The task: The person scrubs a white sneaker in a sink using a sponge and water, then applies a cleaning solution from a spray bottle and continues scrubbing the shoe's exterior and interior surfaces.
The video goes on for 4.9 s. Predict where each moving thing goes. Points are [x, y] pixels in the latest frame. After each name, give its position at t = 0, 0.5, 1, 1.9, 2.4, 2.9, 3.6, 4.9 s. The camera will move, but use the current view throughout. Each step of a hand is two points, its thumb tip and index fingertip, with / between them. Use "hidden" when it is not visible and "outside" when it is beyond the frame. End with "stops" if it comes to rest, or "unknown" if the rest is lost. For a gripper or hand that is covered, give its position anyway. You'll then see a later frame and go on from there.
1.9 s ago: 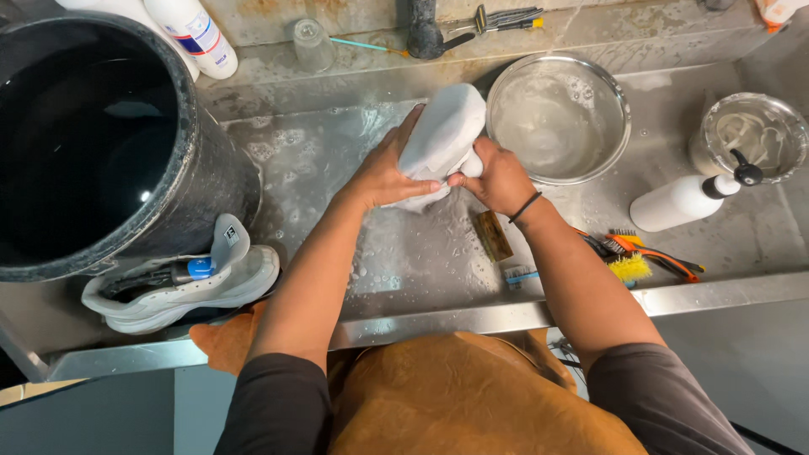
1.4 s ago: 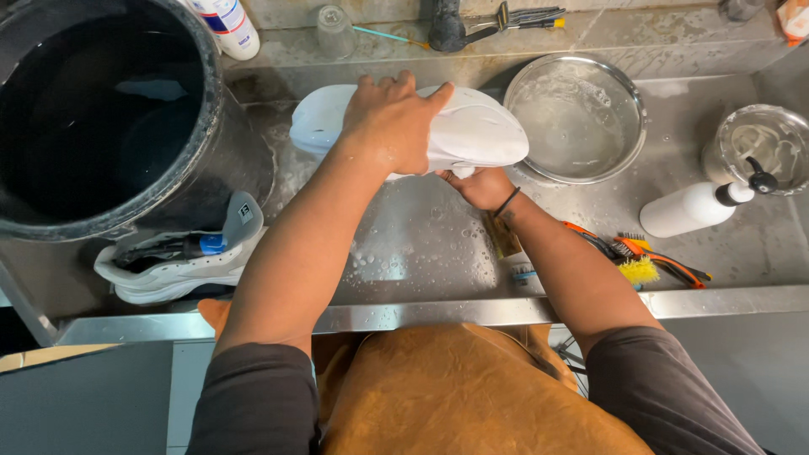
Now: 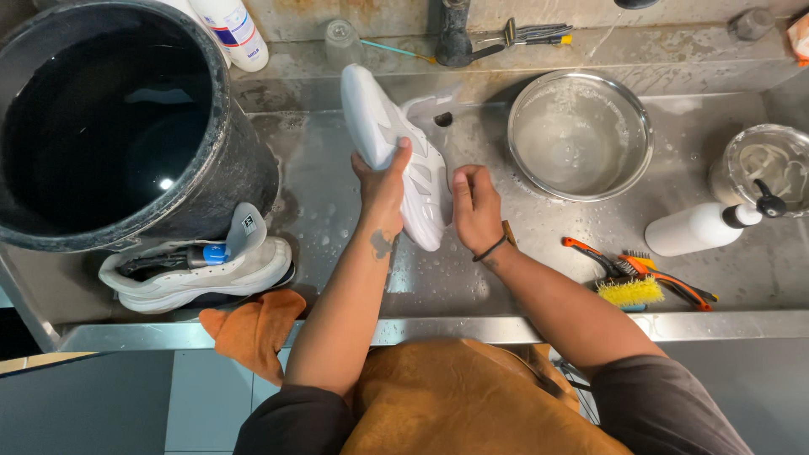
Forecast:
white sneaker: [397, 154] [410, 165] [408, 175] [416, 208] [431, 200] [428, 191] [410, 200] [392, 202]
white spray bottle with black nozzle: [695, 229] [695, 229] [695, 229] [695, 229] [695, 229] [699, 224] [703, 225] [470, 231]
wooden block brush: [508, 234] [508, 234] [508, 234] [499, 242] [581, 260] stops
left hand: [416, 136]/[360, 155] [429, 160]/[368, 173] [399, 182]/[402, 164] [420, 186]/[414, 190] [503, 184]/[501, 131] [424, 203]/[429, 187] [480, 177]/[466, 164] [428, 212]/[414, 162]
right hand: [463, 178]/[460, 180] [464, 180]/[459, 204] [467, 194]/[464, 178] [489, 262]/[489, 236] [673, 220]/[676, 220] [722, 225]/[798, 209] [722, 221]/[792, 203] [457, 202]/[462, 168]

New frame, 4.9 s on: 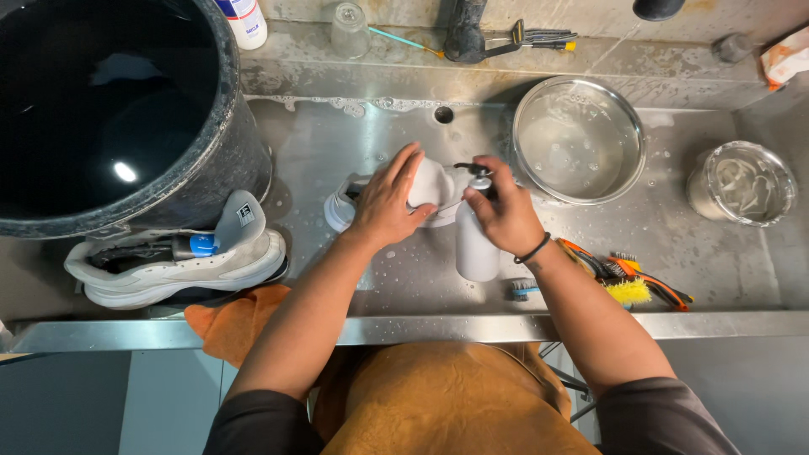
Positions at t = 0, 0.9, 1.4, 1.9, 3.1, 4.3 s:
white sneaker: [398, 198] [407, 197] [418, 190] [436, 148] [389, 153] [411, 179]
white spray bottle with black nozzle: [477, 231] [501, 235] [496, 241] [490, 229] [464, 246] [522, 224]
left hand: [434, 211]/[424, 158] [408, 207]/[402, 204] [421, 189]/[414, 192] [413, 163]/[420, 163] [411, 209]/[410, 205] [419, 230]/[423, 223]
right hand: [469, 202]/[477, 167] [499, 200]/[512, 169] [501, 203]/[518, 172] [486, 194]/[503, 160] [435, 221]/[436, 169] [517, 180]/[528, 150]

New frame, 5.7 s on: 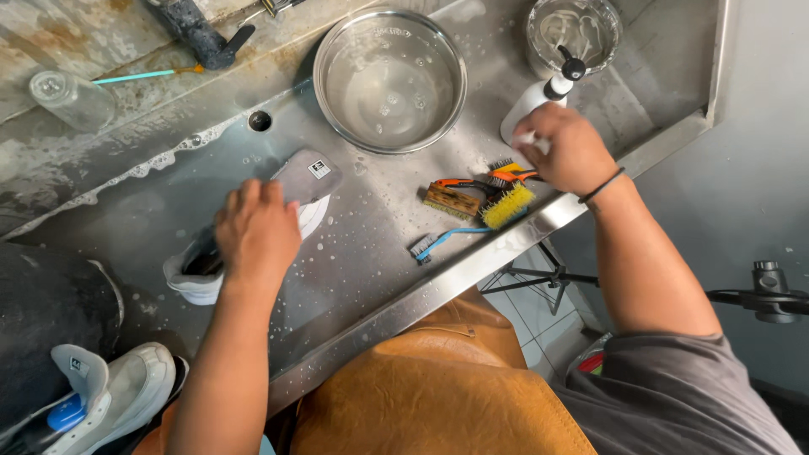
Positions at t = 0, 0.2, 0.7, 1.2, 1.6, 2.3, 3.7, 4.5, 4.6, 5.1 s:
white sneaker: [253, 234] [243, 240] [246, 232] [245, 232] [238, 231] [239, 244] [232, 253] [224, 251] [220, 254] [227, 246]
yellow-bristled scrub brush: [507, 206] [500, 206] [498, 176] [369, 103] [382, 108] [400, 209] [232, 232] [249, 230] [255, 187] [250, 191]
left hand: [297, 213]/[276, 198] [348, 209]/[325, 158] [263, 204]/[225, 163] [253, 239]/[228, 218] [242, 235]/[195, 207] [253, 254]/[222, 215] [277, 260]/[243, 238] [269, 276]/[233, 241] [249, 270]/[231, 239] [227, 245]/[230, 232]
right hand: [524, 150]/[524, 137] [516, 218]/[496, 201] [510, 180]/[503, 172] [387, 132]/[374, 84] [384, 135]/[394, 101] [415, 221]/[399, 199] [261, 241]/[248, 213] [273, 251]/[260, 221] [271, 222]/[261, 191] [269, 229]/[256, 193]

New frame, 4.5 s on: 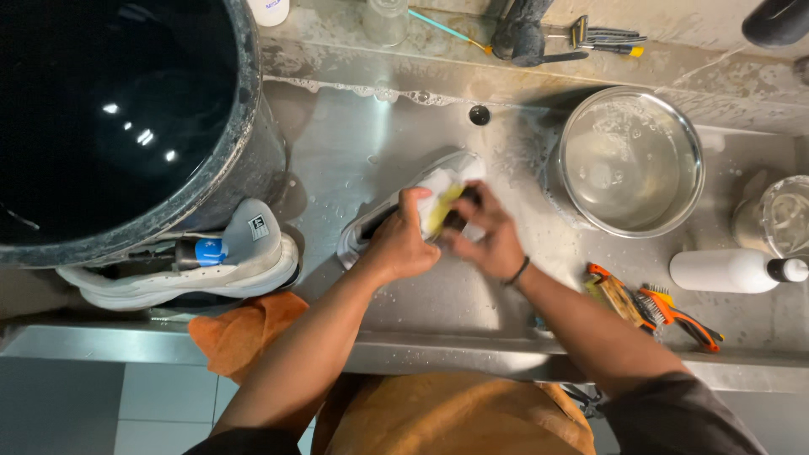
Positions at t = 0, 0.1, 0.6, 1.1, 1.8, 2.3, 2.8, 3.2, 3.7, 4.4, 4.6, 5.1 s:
white sneaker: [411, 209] [411, 210] [410, 204] [428, 219] [432, 217] [430, 216] [424, 219] [420, 221] [428, 222] [433, 222] [428, 214] [429, 213]
yellow-bristled scrub brush: [453, 209] [486, 179] [478, 178] [493, 191] [481, 191] [476, 190] [457, 183] [435, 190] [460, 176] [490, 188] [469, 196] [473, 204]
left hand: [432, 254]/[423, 205] [429, 241]/[423, 203] [414, 204]/[418, 194] [441, 235]/[443, 196] [452, 240]/[442, 186] [454, 240]/[425, 187] [453, 238]/[433, 196] [450, 238]/[442, 195] [449, 238]/[441, 197] [458, 247]/[437, 181] [457, 247]/[446, 180] [449, 248]/[432, 202]
right hand: [443, 234]/[452, 204] [458, 210]/[470, 180] [451, 213]/[464, 178] [471, 213]/[480, 181] [460, 221]/[467, 190] [460, 217]/[465, 184] [450, 208]/[451, 177] [443, 203]/[443, 173] [456, 200]/[461, 172] [463, 211]/[469, 180] [455, 232]/[462, 195] [460, 235]/[472, 195]

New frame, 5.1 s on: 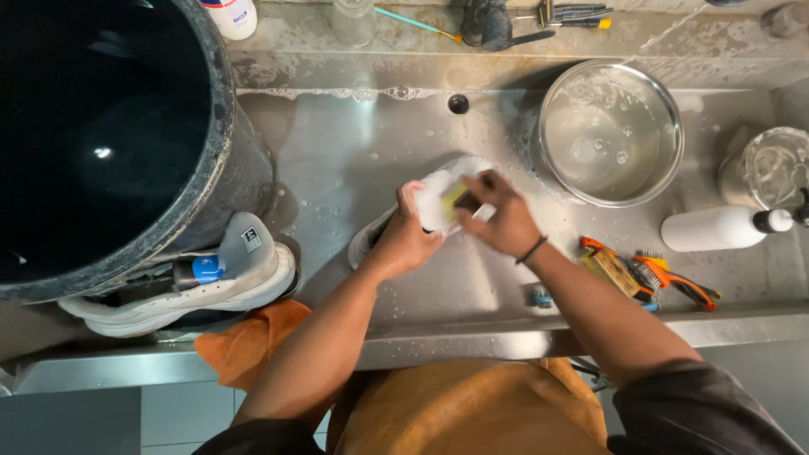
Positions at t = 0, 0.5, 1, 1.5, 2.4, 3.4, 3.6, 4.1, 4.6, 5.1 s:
white sneaker: [420, 212] [417, 215] [413, 209] [410, 217] [416, 230] [414, 214] [417, 221] [423, 221] [397, 236] [392, 232]
yellow-bristled scrub brush: [461, 198] [451, 204] [439, 191] [424, 195] [469, 176] [456, 180] [431, 215] [495, 161] [483, 177] [464, 171]
left hand: [442, 244]/[421, 201] [444, 254]/[423, 206] [442, 235]/[413, 204] [444, 232]/[413, 186] [443, 234]/[411, 194] [446, 245]/[413, 190] [447, 244]/[414, 193] [432, 250]/[399, 200] [422, 241]/[447, 217] [410, 250]/[398, 212]
right hand: [452, 230]/[459, 190] [445, 229]/[451, 188] [436, 215]/[437, 177] [425, 215]/[422, 179] [447, 196]/[445, 166] [444, 209]/[447, 180] [424, 236]/[427, 200] [496, 185]/[500, 150] [490, 193]/[493, 156] [441, 185]/[448, 165]

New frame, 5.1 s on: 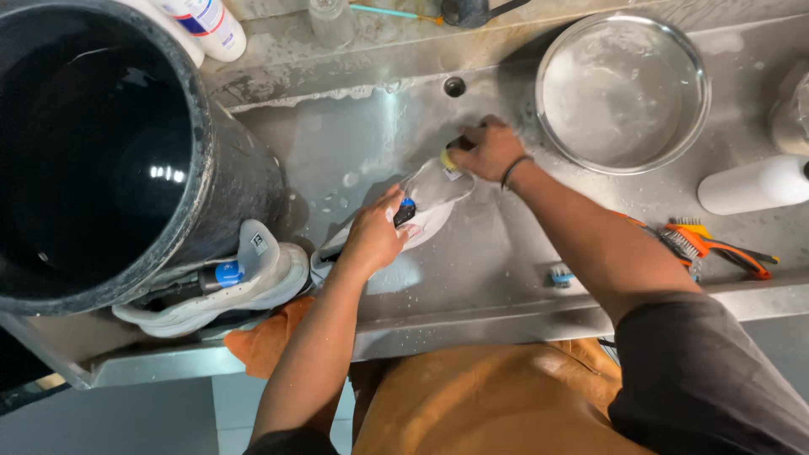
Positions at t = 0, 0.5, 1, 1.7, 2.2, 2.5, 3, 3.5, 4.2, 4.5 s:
white sneaker: [392, 221] [386, 222] [394, 227] [375, 220] [380, 216] [382, 215] [382, 217] [381, 214] [386, 206] [388, 207]
yellow-bristled scrub brush: [458, 150] [450, 176] [590, 118] [434, 185] [436, 179] [432, 208] [431, 200] [442, 178] [464, 147] [470, 141]
left hand: [410, 236]/[396, 200] [412, 238]/[397, 198] [423, 201]/[430, 176] [389, 251]/[385, 240] [388, 250]/[385, 237] [390, 249]/[385, 235] [391, 244]/[386, 231] [391, 243]/[386, 228] stops
right hand: [435, 168]/[441, 146] [444, 218]/[442, 178] [572, 133]/[598, 101] [442, 215]/[433, 167] [442, 208]/[444, 146] [437, 222]/[434, 168] [432, 222]/[438, 168] [444, 207]/[456, 158] [440, 204]/[461, 158] [445, 190]/[475, 149]

